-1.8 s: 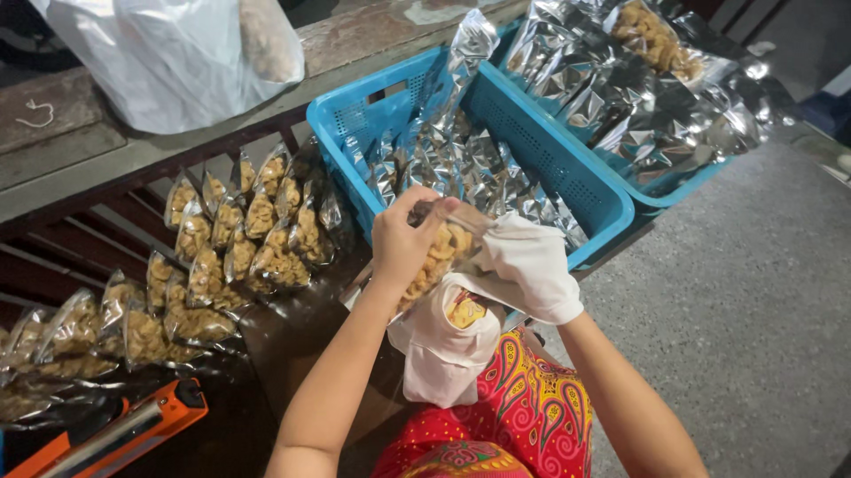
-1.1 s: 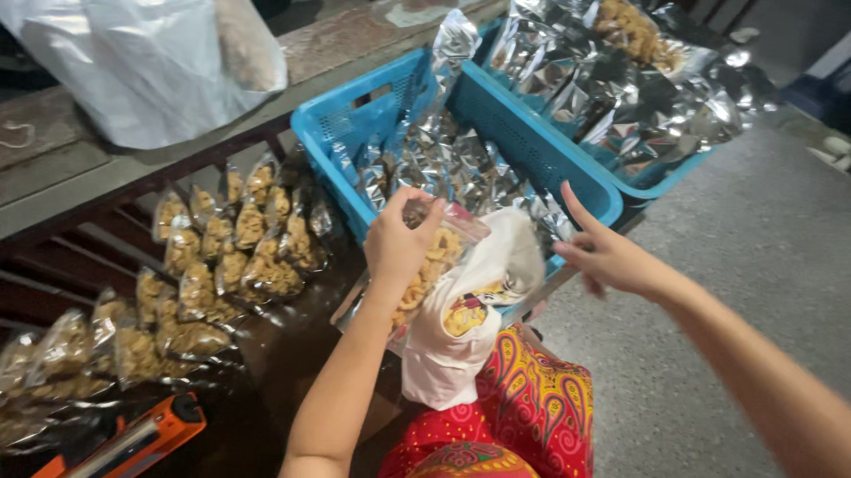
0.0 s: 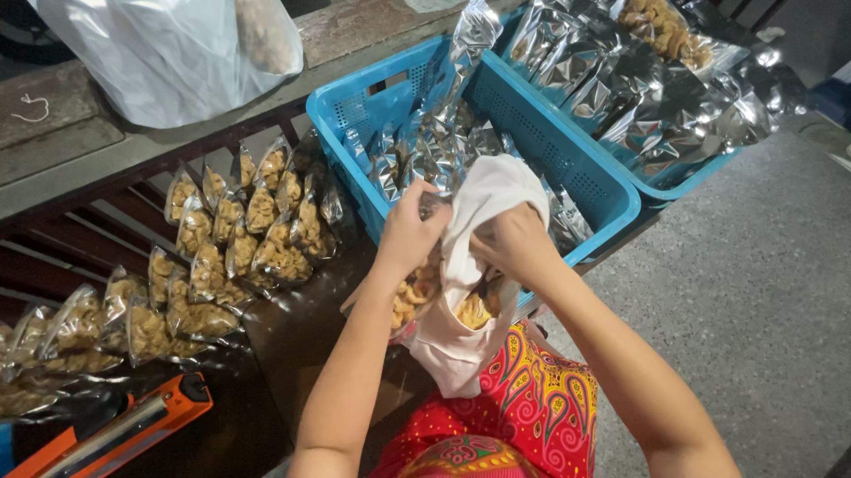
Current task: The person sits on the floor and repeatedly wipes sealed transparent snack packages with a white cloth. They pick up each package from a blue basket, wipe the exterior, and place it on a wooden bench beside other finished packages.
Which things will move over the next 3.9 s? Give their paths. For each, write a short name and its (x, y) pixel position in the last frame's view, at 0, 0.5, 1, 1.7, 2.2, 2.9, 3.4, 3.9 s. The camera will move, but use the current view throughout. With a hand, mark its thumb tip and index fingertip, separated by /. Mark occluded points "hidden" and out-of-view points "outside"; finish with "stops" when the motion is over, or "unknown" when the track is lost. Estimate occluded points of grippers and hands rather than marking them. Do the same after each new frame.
clear and silver snack pouch: (423, 279) (425, 291) (422, 287) (418, 296) (427, 317) (411, 307) (423, 362) (430, 348)
white cloth: (472, 272) (469, 273) (472, 275) (484, 292) (481, 290) (485, 293) (511, 286) (523, 292)
left hand: (449, 207)/(437, 195) (436, 218)/(443, 207) (425, 220)/(429, 219) (411, 236)/(427, 237) (426, 244)/(430, 243) (398, 237)/(416, 244) (445, 271)/(458, 290) (446, 267)/(467, 283)
right hand: (470, 239)/(481, 208) (469, 232)/(465, 194) (470, 255)/(461, 238) (493, 301)/(482, 273) (472, 291)/(457, 258) (485, 303)/(468, 281) (496, 320)/(478, 264) (508, 324)/(493, 275)

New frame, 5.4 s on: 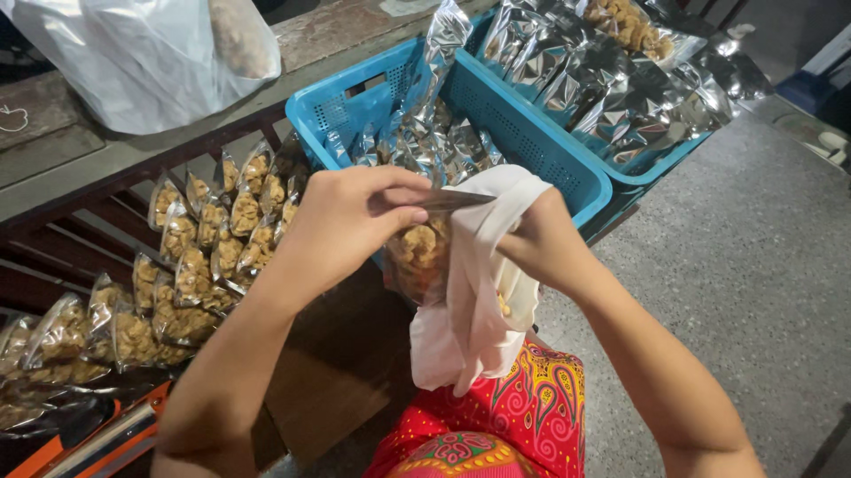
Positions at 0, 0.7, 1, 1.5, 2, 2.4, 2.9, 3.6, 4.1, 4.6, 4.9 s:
clear and silver snack pouch: (420, 250) (431, 248) (434, 244) (433, 242) (432, 236) (432, 243) (431, 237) (432, 230) (435, 230) (372, 251) (386, 303)
white cloth: (476, 285) (482, 280) (482, 275) (485, 275) (490, 278) (486, 279) (483, 277) (486, 277) (490, 275) (515, 265) (467, 294)
left hand: (417, 217)/(419, 184) (410, 214)/(420, 198) (431, 202)/(421, 195) (453, 196)/(440, 184) (444, 192)/(435, 180) (466, 191)/(455, 179) (438, 194)/(432, 181) (386, 193)/(382, 171) (393, 179)/(397, 169) (325, 178)/(341, 163) (397, 222)/(408, 213)
right hand: (476, 227)/(469, 195) (492, 219)/(478, 184) (499, 218)/(483, 178) (490, 208)/(470, 175) (508, 204)/(489, 169) (491, 207)/(476, 176) (509, 209)/(492, 183) (516, 201)/(500, 179) (522, 208)/(506, 175) (529, 184)/(522, 162) (441, 239)/(415, 207)

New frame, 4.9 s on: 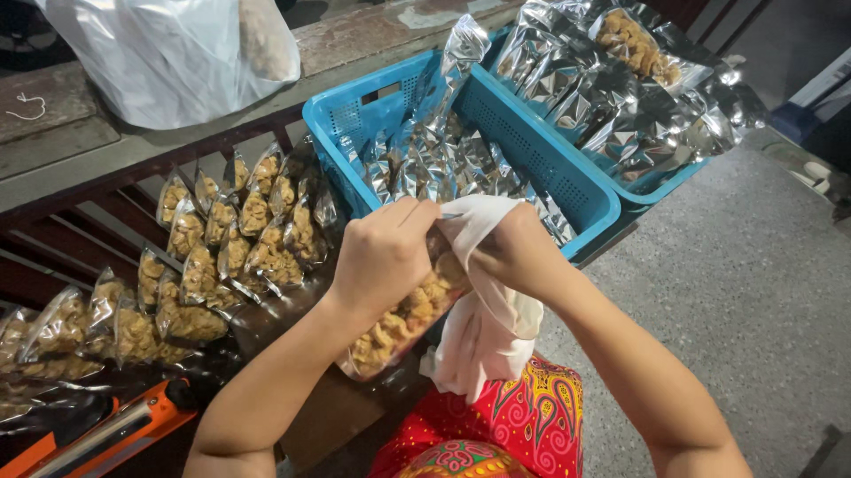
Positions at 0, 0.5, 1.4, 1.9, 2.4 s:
clear and silver snack pouch: (406, 308) (406, 278) (411, 241) (397, 274) (400, 287)
white cloth: (485, 303) (482, 313) (463, 300) (457, 290) (435, 292)
left hand: (420, 229)/(433, 221) (394, 213)/(410, 209) (399, 284)/(404, 237) (362, 311)/(400, 259) (359, 299)/(404, 260)
right hand: (461, 248)/(438, 216) (477, 265)/(473, 248) (443, 298)/(424, 262) (423, 261)/(422, 229) (392, 304)/(385, 287)

